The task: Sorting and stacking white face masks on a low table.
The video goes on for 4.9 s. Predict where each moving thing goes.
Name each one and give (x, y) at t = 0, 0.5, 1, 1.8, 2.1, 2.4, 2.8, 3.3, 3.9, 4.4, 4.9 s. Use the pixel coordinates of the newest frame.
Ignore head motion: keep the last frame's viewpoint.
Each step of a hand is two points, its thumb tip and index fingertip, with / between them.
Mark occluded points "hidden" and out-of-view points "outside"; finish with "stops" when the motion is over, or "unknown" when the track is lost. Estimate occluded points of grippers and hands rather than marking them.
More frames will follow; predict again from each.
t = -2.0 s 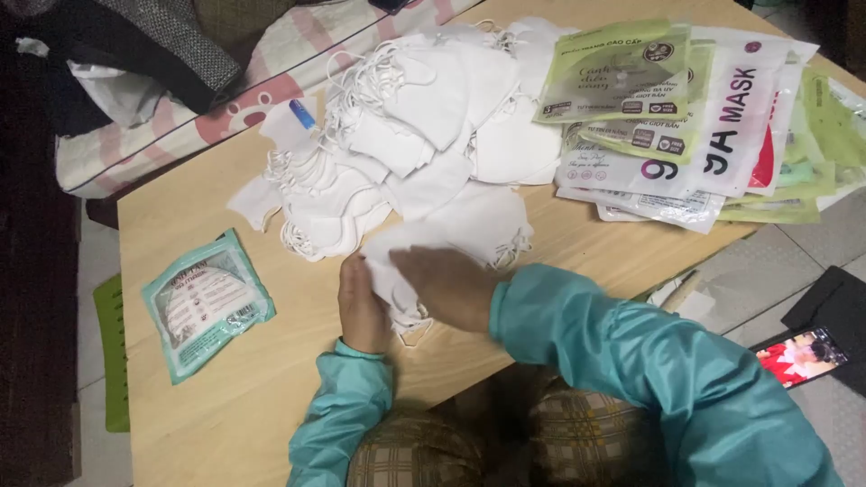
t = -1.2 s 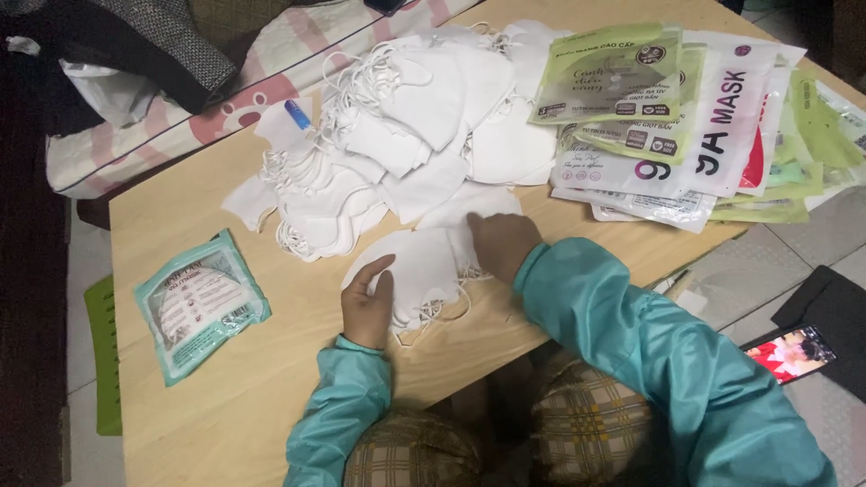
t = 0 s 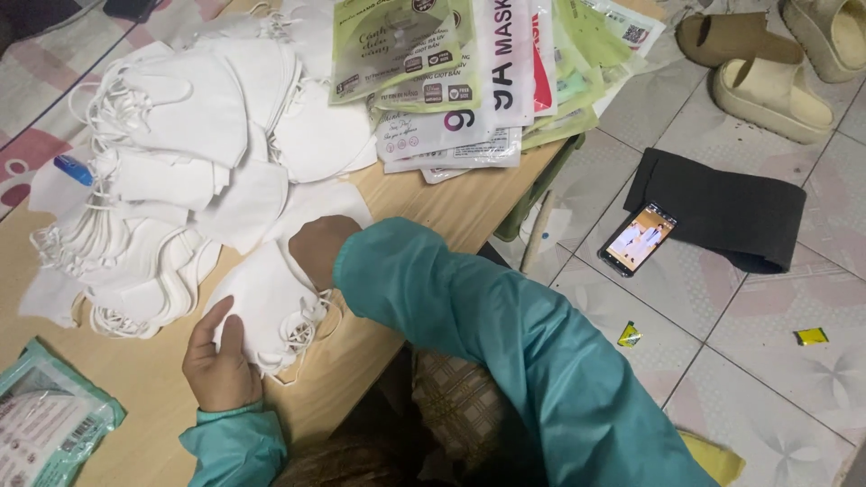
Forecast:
stack of white face masks: (264, 306) (255, 334) (251, 318) (255, 322) (254, 319) (251, 308) (254, 308) (266, 303) (259, 324) (257, 302) (247, 306)
left hand: (233, 318)/(226, 302) (203, 315)/(223, 298) (188, 318)/(221, 295) (227, 318)/(222, 292) (201, 317)/(206, 294) (213, 325)/(188, 307) (213, 326)/(202, 309) (227, 322)/(217, 305) (178, 330)/(215, 306) (200, 322)/(209, 314) (190, 324)/(203, 318)
right hand: (329, 271)/(324, 269) (239, 313)/(233, 300) (220, 343)/(244, 324) (247, 282)/(237, 277) (272, 314)/(275, 301) (298, 240)/(284, 224) (334, 241)/(325, 227) (295, 225)/(292, 213) (260, 278)/(252, 273) (300, 263)/(302, 219) (345, 269)/(330, 226)

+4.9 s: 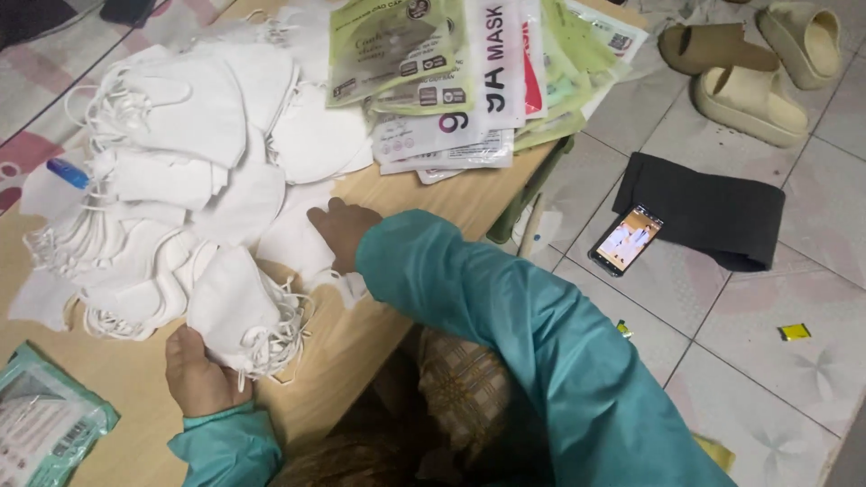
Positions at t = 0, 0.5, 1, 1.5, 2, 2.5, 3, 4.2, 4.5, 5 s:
stack of white face masks: (240, 310) (250, 317) (265, 332) (261, 307) (244, 307) (250, 315) (247, 334) (315, 224) stops
stack of white face masks: hidden hidden hidden hidden hidden hidden hidden (249, 316) (257, 312) (240, 288)
left hand: (183, 328)/(196, 322) (190, 325)/(206, 325) (216, 317)/(221, 322) (207, 323)/(199, 314) (168, 335)/(167, 332) (184, 334)/(174, 315) (128, 353)/(130, 323) (220, 336)/(129, 335) (225, 328)/(215, 312) (169, 350)/(205, 300)
right hand: (338, 272)/(322, 229) (262, 258)/(236, 262) (274, 290)/(254, 300) (301, 250)/(306, 224) (331, 218)/(316, 204) (264, 209)/(258, 202) (221, 297)/(229, 291) (318, 210)/(310, 178) (348, 198)/(345, 187) (227, 333)/(219, 325)

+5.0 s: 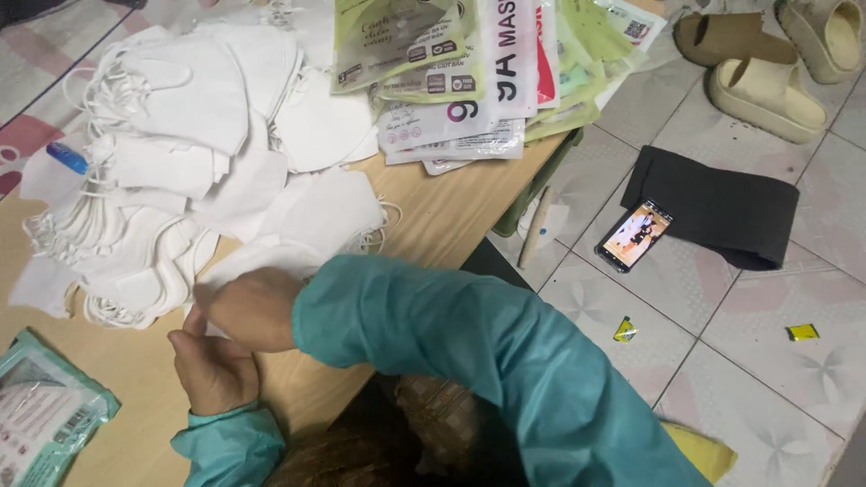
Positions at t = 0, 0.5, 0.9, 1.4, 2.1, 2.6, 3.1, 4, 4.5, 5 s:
stack of white face masks: (244, 277) (246, 303) (260, 306) (251, 292) (258, 307) (241, 321) (247, 311) (257, 304) (251, 327) (238, 314)
left hand: (172, 339)/(208, 289) (196, 317)/(206, 321) (211, 319)/(207, 299) (158, 336)/(206, 295) (199, 317)/(202, 308) (184, 313)/(197, 305) (221, 319)/(172, 306) (222, 320)/(213, 307) (174, 336)/(210, 302) (189, 323)/(188, 311)
right hand: (230, 323)/(222, 314) (340, 259)/(317, 252) (320, 253)/(295, 230) (191, 332)/(187, 310) (338, 256)/(323, 237) (262, 287)/(230, 263) (316, 295)/(282, 256) (333, 260)/(316, 263) (224, 313)/(237, 314) (327, 267)/(315, 234)

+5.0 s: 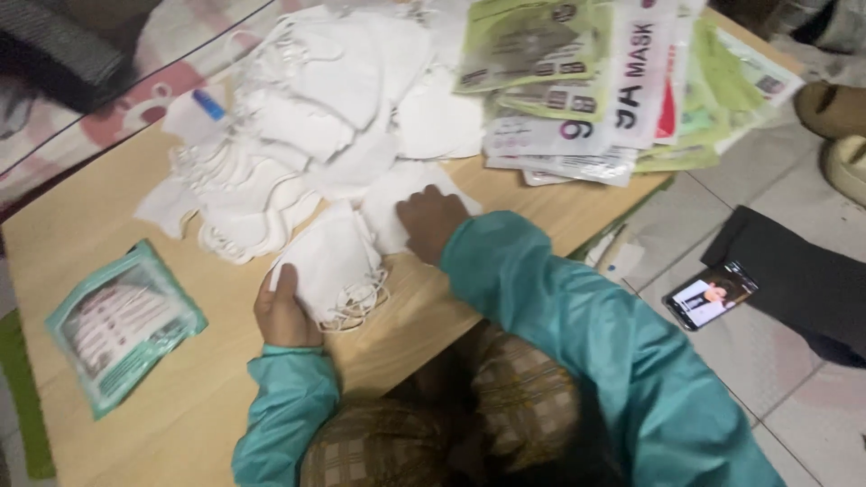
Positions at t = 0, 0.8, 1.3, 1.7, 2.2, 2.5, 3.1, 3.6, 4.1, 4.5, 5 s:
stack of white face masks: (329, 264) (335, 270) (334, 283) (340, 288) (338, 278) (340, 276) (358, 288) (363, 293) (371, 269) (367, 268) (349, 271)
white face mask: hidden (403, 222) (401, 296) (377, 257) (411, 252) (418, 249) (436, 299) (434, 282) (440, 230) (397, 195) (388, 248)
left hand: (289, 260)/(290, 250) (306, 266)/(283, 246) (298, 260)/(310, 251) (301, 258)/(312, 251) (310, 266)/(304, 252) (310, 266)/(304, 254) (326, 282)/(315, 261) (334, 301)/(326, 275) (356, 277)/(331, 252) (336, 273)/(319, 248) (317, 232)/(333, 225)
right hand: (409, 243)/(404, 212) (414, 230)/(398, 218) (352, 272)/(345, 268) (341, 197)/(333, 189) (386, 186)/(385, 175) (401, 180)/(399, 153) (441, 293)/(436, 236) (445, 256)/(449, 243) (450, 202)/(456, 181) (401, 169)/(397, 155) (365, 226)/(364, 217)

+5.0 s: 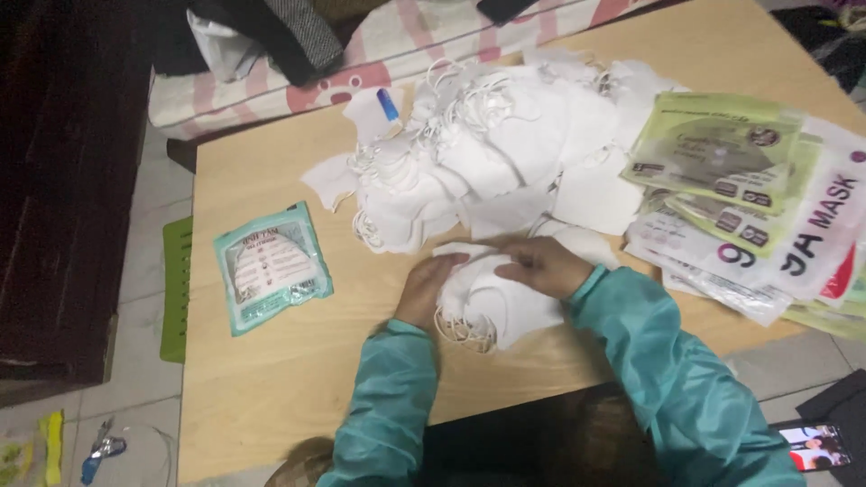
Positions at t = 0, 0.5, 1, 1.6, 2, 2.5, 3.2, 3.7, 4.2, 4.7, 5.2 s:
white face mask: (507, 291) (519, 281) (497, 285) (470, 257) hidden hidden hidden hidden hidden hidden hidden
small stack of white face masks: hidden (452, 246) (444, 248) (434, 251) (428, 253) (415, 257) (433, 267) (418, 266) (413, 263) (449, 292) (427, 278)
left hand: (452, 254)/(465, 252) (428, 248)/(433, 246) (471, 239)/(488, 236) (432, 236)/(428, 198) (398, 247)/(412, 225) (382, 245)/(385, 228) (411, 255)/(411, 241) (378, 254)/(375, 241) (381, 258)/(389, 239) (427, 269)/(429, 260) (392, 262)/(385, 239)
right hand: (498, 268)/(496, 257) (506, 239)/(510, 224) (481, 256)/(483, 243) (485, 220)/(483, 210) (483, 272)/(487, 247) (501, 246)/(498, 240) (467, 239)/(467, 231) (479, 289)/(484, 255) (496, 271)/(490, 261) (461, 268)/(456, 262) (484, 297)/(490, 266)

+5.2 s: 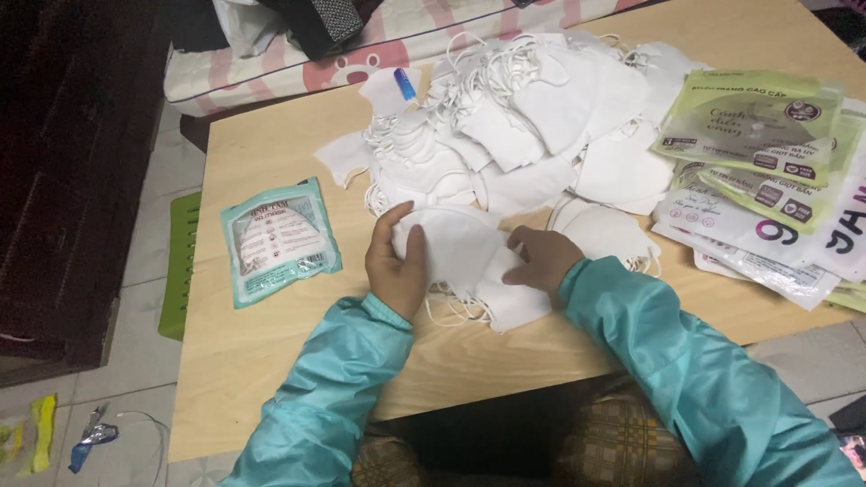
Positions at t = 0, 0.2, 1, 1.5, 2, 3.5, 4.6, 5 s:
small stack of white face masks: (449, 246) (442, 240) (471, 270) (447, 245) (449, 244) (432, 237) (463, 274) (449, 250)
left hand: (412, 227)/(406, 202) (401, 226)/(408, 207) (448, 241)/(455, 226) (407, 226)/(420, 215) (407, 228)/(422, 216) (396, 222)/(403, 207) (449, 238)/(449, 229) (418, 223)/(417, 218)
right hand: (506, 278)/(512, 247) (511, 268)/(512, 248) (481, 254)/(481, 244) (494, 266)/(501, 239) (499, 260)/(506, 237) (492, 258)/(501, 229) (464, 249)/(462, 241) (492, 239)/(496, 224)

